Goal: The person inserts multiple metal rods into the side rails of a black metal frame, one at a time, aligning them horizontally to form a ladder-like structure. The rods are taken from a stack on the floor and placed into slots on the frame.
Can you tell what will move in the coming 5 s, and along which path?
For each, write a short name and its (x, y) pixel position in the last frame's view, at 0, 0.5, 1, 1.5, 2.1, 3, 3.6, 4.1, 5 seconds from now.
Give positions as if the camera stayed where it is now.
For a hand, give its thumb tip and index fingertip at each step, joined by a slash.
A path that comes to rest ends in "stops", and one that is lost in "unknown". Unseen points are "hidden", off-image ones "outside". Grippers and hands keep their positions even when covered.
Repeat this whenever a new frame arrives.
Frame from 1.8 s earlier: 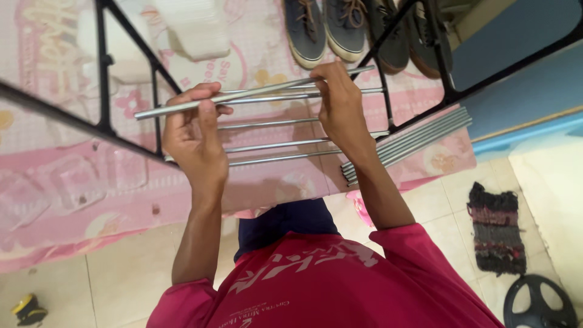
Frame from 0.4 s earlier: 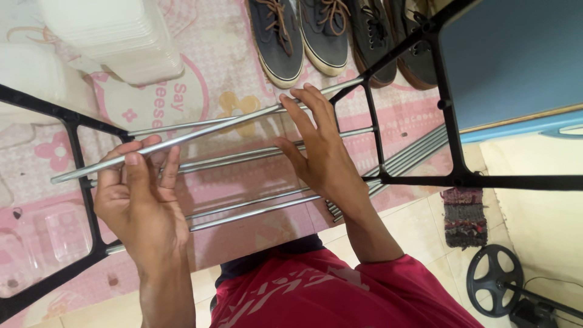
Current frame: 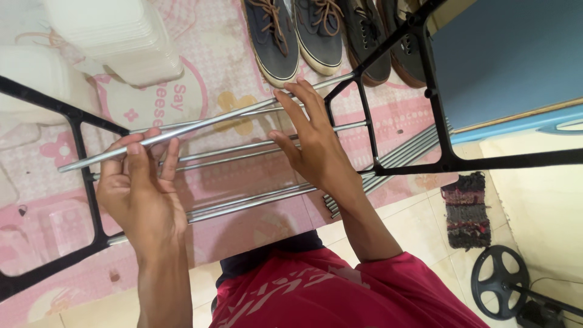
silver metal rod: (208, 122) (209, 107) (207, 90) (200, 110) (206, 109) (232, 78) (250, 87) (255, 88) (255, 88)
left hand: (134, 144)/(140, 138) (132, 132)/(139, 126) (126, 111)/(130, 102) (133, 113)/(129, 107) (118, 118)/(119, 108) (160, 97)/(156, 82) (166, 154)/(130, 139) (168, 155)/(121, 138) (171, 153)/(118, 132)
right hand: (272, 135)/(276, 92) (324, 115)/(350, 89) (327, 103)/(352, 85) (324, 104)/(348, 84) (319, 100)/(344, 77) (203, 110)/(183, 87) (215, 99)/(209, 95) (219, 95)/(214, 91) (216, 92)/(212, 92)

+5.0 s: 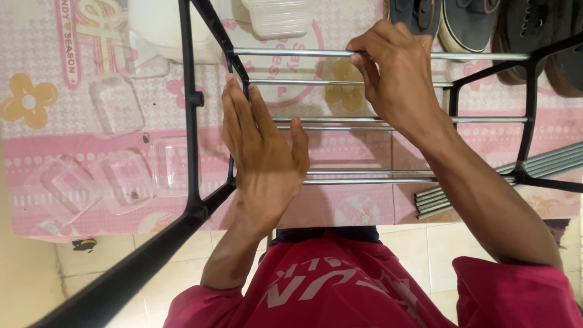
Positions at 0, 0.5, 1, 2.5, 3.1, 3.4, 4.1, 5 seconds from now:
silver metal rod: (381, 55) (379, 47) (376, 47) (360, 35) stops
silver metal rod: hidden hidden hidden (515, 188) (520, 238) (508, 247) (434, 222) (358, 213)
left hand: (294, 121)/(249, 85) (296, 119)/(252, 81) (304, 122)/(288, 84) (413, 213)/(415, 208) (419, 225)/(428, 216) (380, 208)/(397, 197) (301, 210)/(273, 191) (209, 206)/(150, 214)
right hand: (357, 57)/(353, 56) (357, 50)/(353, 52) (367, 132)/(383, 88) (449, 209)/(450, 199) (489, 224)/(500, 224) (479, 239)/(491, 236) (414, 213)/(426, 215) (344, 204)/(350, 214)

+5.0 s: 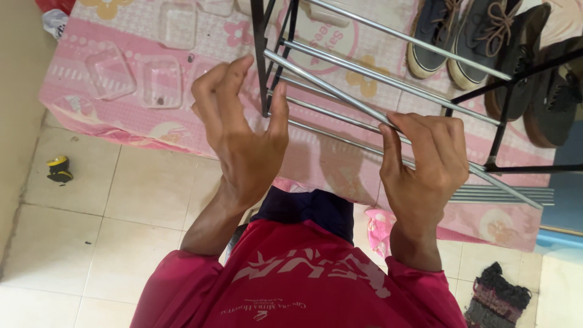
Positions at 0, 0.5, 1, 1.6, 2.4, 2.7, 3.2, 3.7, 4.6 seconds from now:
silver metal rod: (396, 126) (414, 124) (416, 112) (422, 102) (396, 115) (375, 111) (360, 111) (354, 114) (353, 119)
left hand: (280, 87)/(247, 59) (273, 74)/(244, 41) (269, 71)/(246, 43) (274, 72)/(248, 45) (368, 116)/(387, 96) (374, 113)/(396, 109) (339, 115)/(362, 110) (319, 112)/(344, 104) (308, 115)/(336, 106)
right hand: (384, 123)/(394, 119) (392, 117)/(405, 115) (399, 108)/(409, 104) (407, 97)/(419, 99) (405, 121)/(416, 105) (434, 150)/(463, 134) (524, 184)/outside (559, 192)/outside (542, 192)/outside

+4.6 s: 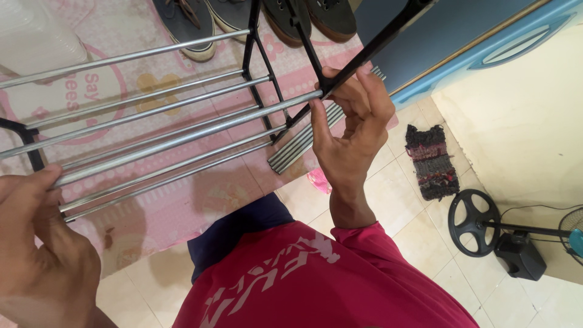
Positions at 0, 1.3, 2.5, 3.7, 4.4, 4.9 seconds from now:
silver metal rod: (146, 152) (146, 148) (153, 148) (153, 122) stops
silver metal rod: hidden hidden hidden (321, 106) (329, 135) (280, 152)
left hand: (41, 222)/(52, 194) (43, 217)/(54, 192) (58, 212)/(57, 185) (270, 167)/(268, 155) (256, 166)/(260, 161) (181, 173)/(195, 162)
right hand: (308, 100)/(363, 71) (307, 100)/(357, 77) (304, 112)/(351, 84) (295, 148)/(295, 130) (320, 142)/(323, 132) (295, 151)/(308, 143)

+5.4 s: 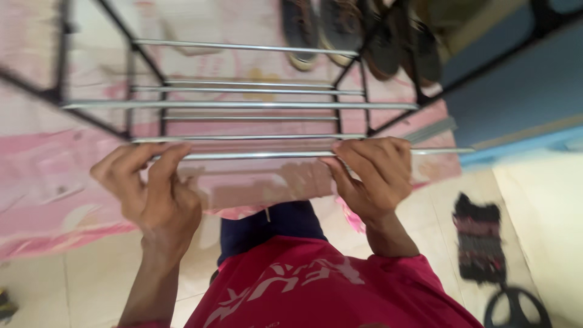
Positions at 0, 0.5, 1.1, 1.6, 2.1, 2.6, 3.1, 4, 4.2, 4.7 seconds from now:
silver metal rod: (305, 155) (247, 105) (243, 62) (247, 36) (265, 40) (262, 41) (259, 45) stops
left hand: (166, 164)/(185, 147) (86, 157)/(55, 124) (222, 95)/(228, 63) (209, 61)/(218, 48) (205, 59)/(217, 49) (206, 60)/(216, 51) (209, 59)/(218, 49) (210, 55)/(221, 47) (211, 57)/(220, 50) (206, 54)/(219, 49)
right hand: (322, 153)/(337, 147) (294, 95)/(285, 85) (285, 70)/(275, 50) (318, 110)/(349, 69) (324, 122)/(359, 79) (324, 121)/(356, 84) (322, 123)/(354, 87) (320, 124)/(350, 91) (319, 124)/(349, 91) (315, 125)/(347, 89)

